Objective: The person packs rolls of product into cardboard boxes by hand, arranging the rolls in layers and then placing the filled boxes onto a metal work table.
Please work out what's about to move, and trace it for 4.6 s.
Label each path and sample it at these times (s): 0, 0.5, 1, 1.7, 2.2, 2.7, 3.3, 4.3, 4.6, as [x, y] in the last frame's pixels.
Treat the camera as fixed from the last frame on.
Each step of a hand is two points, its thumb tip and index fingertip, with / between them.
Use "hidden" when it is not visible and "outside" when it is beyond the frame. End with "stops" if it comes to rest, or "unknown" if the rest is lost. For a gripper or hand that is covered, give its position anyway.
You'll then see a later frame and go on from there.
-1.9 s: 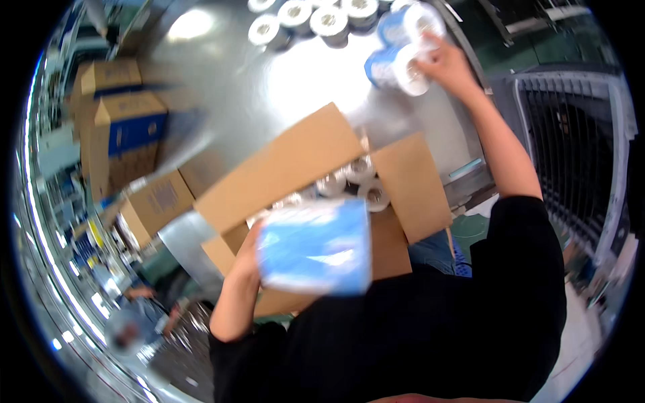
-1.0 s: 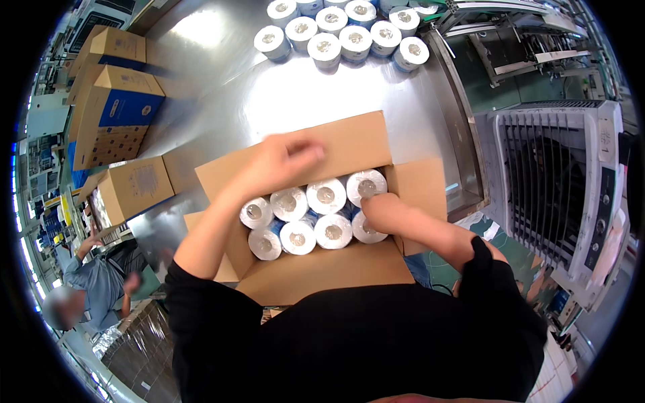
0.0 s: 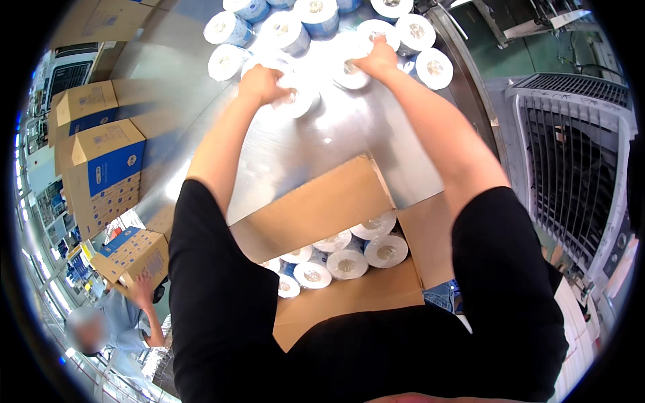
brown cardboard box with blue print: [338, 252] [338, 252] [338, 252] [338, 252] [338, 252] [338, 252] [338, 252] [303, 228] [311, 220]
pair of blue-and-white wrapped paper rolls: [282, 86] [256, 336] [258, 303] hidden hidden [265, 303] [265, 303] hidden hidden
pair of blue-and-white wrapped paper rolls: [363, 55] [460, 74] [293, 294] [297, 285] [297, 285] [297, 285] [297, 285] [280, 252] [291, 247]
pair of blue-and-white wrapped paper rolls: hidden hidden [218, 113] [246, 58] [248, 71] [214, 312] [329, 289] [314, 265] [325, 252]
pair of blue-and-white wrapped paper rolls: hidden hidden [399, 116] [424, 56] [400, 46] [444, 118] [381, 324] hidden hidden
left hand: [293, 94]/[280, 78] [226, 316]/[229, 297] [269, 303]/[269, 294] [267, 52]/[237, 47] [249, 69]/[235, 72] [169, 273]/[173, 248] [338, 270]/[340, 262] [267, 251]/[245, 245] [278, 215]/[256, 204]
right hand: [350, 62]/[378, 40] [489, 114]/[515, 59] [311, 298]/[289, 279] [441, 72]/[452, 74] [399, 61]/[407, 33] [449, 125]/[461, 100] [411, 303]/[396, 271] [380, 215]/[393, 182] [390, 231]/[392, 204]

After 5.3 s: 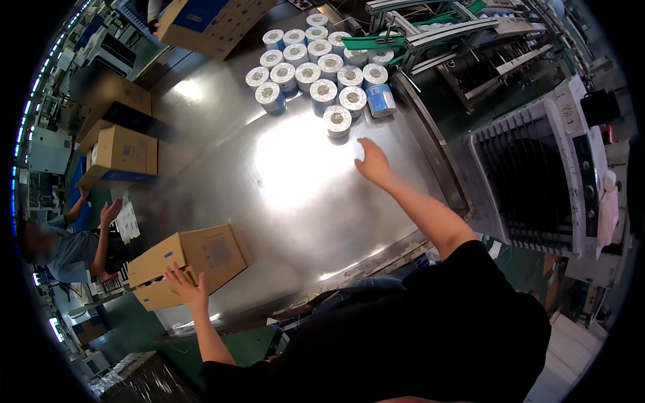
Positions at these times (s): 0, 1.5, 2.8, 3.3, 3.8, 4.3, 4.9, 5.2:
brown cardboard box with blue print: [190, 266] hidden hidden hidden [191, 397] [191, 397] [191, 397] hidden
brown cardboard box with blue print: hidden [326, 389] [227, 386] [288, 333] [347, 285] [342, 275] [317, 248] [318, 246]
left hand: [198, 276]/[170, 265] [324, 361]/[313, 361] unknown
right hand: [356, 160]/[360, 139] [388, 243]/[391, 239] [335, 323]/[298, 291] [422, 237]/[426, 231] [388, 213]/[401, 191] [412, 253]/[439, 249] [371, 156]/[354, 171] [368, 218]/[361, 190]

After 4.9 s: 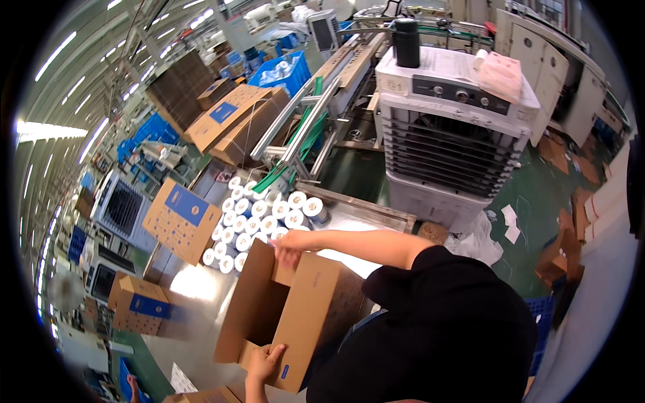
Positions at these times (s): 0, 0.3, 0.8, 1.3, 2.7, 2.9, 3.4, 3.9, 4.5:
brown cardboard box with blue print: [287, 314] [292, 315] [282, 331] [315, 284] [317, 292] [316, 305] [324, 317] stops
pair of blue-and-white wrapped paper rolls: hidden hidden hidden hidden hidden hidden [267, 266] [272, 275] [262, 281]
left hand: [282, 345]/[283, 352] [213, 335]/[198, 329] [253, 367]/[233, 359] [324, 323]/[309, 307] [295, 341]/[294, 341] [265, 334]/[251, 329] [279, 285]/[282, 300] [288, 274]/[274, 271] [257, 282]/[251, 282]
right hand: [271, 242]/[278, 258] [307, 279]/[303, 269] [305, 300]/[309, 290] [264, 294]/[254, 292] [355, 257]/[362, 253] [359, 265]/[358, 262] [364, 274]/[355, 266] [329, 242]/[327, 228] [322, 228]/[320, 215]

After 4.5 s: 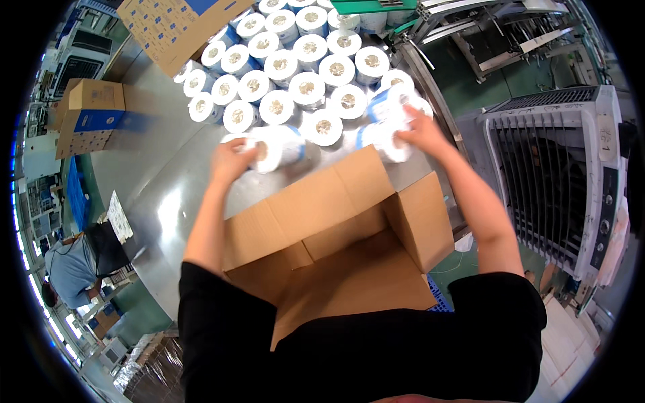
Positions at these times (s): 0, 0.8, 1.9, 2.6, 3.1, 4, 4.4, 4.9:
pair of blue-and-white wrapped paper rolls: [262, 149] [273, 268] [262, 269] stops
pair of blue-and-white wrapped paper rolls: [393, 123] [302, 256] [289, 260] stops
pair of blue-and-white wrapped paper rolls: hidden [257, 115] [229, 161] [327, 239] [324, 241] [319, 245] [317, 246] [312, 250]
pair of blue-and-white wrapped paper rolls: hidden [338, 115] [370, 106] [353, 250] [356, 246] [349, 230] [340, 238] [340, 238]
pair of blue-and-white wrapped paper rolls: hidden hidden [324, 94] [324, 94] [324, 94] [324, 94] [324, 94] [317, 115]
pair of blue-and-white wrapped paper rolls: hidden hidden hidden hidden hidden hidden [349, 104] [356, 92]
left hand: [254, 151]/[244, 142] [281, 270]/[276, 263] [200, 170]/[209, 154] [343, 238]/[344, 222] [327, 247]/[324, 240] [330, 243]/[321, 229] [303, 158]/[297, 144] [328, 125]/[318, 106]
right hand: [398, 134]/[405, 109] [304, 263]/[297, 245] [378, 112]/[390, 90] [364, 261]/[355, 236] [362, 256]/[357, 235] [351, 236]/[352, 232] [302, 269]/[302, 261] [339, 91]/[351, 107]

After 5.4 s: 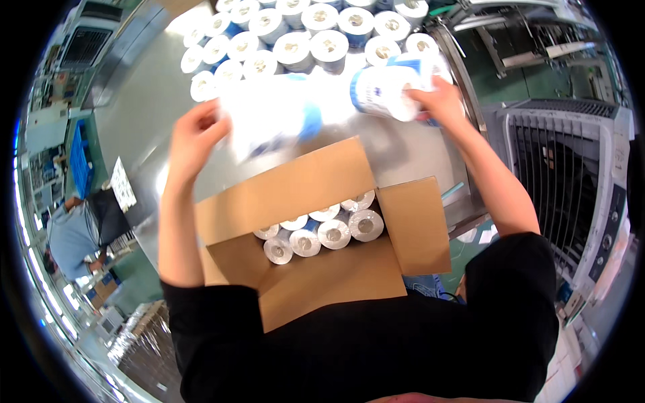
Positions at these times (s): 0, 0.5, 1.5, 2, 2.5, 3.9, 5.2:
pair of blue-and-white wrapped paper rolls: [270, 116] [260, 261] [253, 258] [253, 258] [253, 258] [253, 258] hidden
pair of blue-and-white wrapped paper rolls: [398, 89] [314, 265] [281, 248] [281, 248] [281, 248] [281, 248] hidden
pair of blue-and-white wrapped paper rolls: hidden [226, 96] [240, 85] [195, 145] [311, 235] [307, 242] [307, 242]
pair of blue-and-white wrapped paper rolls: hidden [360, 70] [381, 59] [420, 117] [346, 267] [340, 234] [340, 234]
pair of blue-and-white wrapped paper rolls: hidden hidden hidden hidden hidden [238, 101] [232, 288]
pair of blue-and-white wrapped paper rolls: hidden [429, 119] [429, 119] [429, 119] [429, 119] [422, 102] [268, 271]
left hand: [231, 125]/[229, 110] [266, 271]/[264, 259] [252, 88]/[240, 78] [184, 163]/[185, 146] [328, 239]/[324, 225] [197, 120]/[201, 112] [248, 114]/[242, 94]
right hand: [408, 91]/[419, 82] [339, 274]/[317, 250] [377, 73]/[386, 46] [427, 130]/[437, 105] [377, 280]/[351, 258] [421, 114]/[431, 88] [361, 102]/[369, 82]

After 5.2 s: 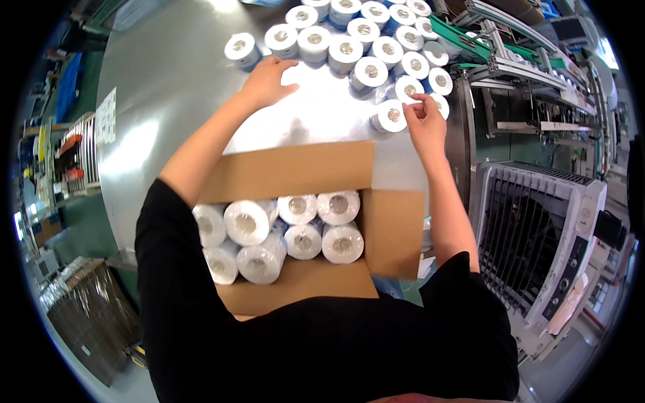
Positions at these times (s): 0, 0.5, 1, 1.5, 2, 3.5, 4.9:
brown cardboard box with blue print: [297, 227] [297, 227] [297, 227] [297, 227] [297, 227] [271, 221] [149, 221]
pair of blue-and-white wrapped paper rolls: [298, 43] [322, 50] [240, 173] [293, 226] [290, 247] hidden hidden
pair of blue-and-white wrapped paper rolls: [399, 104] [393, 111] [422, 158] [355, 248] [336, 247] hidden hidden
left hand: [294, 85]/[294, 66] [340, 54]/[321, 48] [214, 157]/[227, 123] [298, 238]/[304, 225] [217, 230]/[210, 206] [289, 222]/[268, 203] [315, 324]/[298, 318]
right hand: [398, 114]/[407, 101] [389, 125]/[401, 104] [426, 169]/[438, 155] [379, 267]/[370, 229] [328, 259]/[328, 218] [349, 219]/[352, 201] [368, 278]/[366, 268]

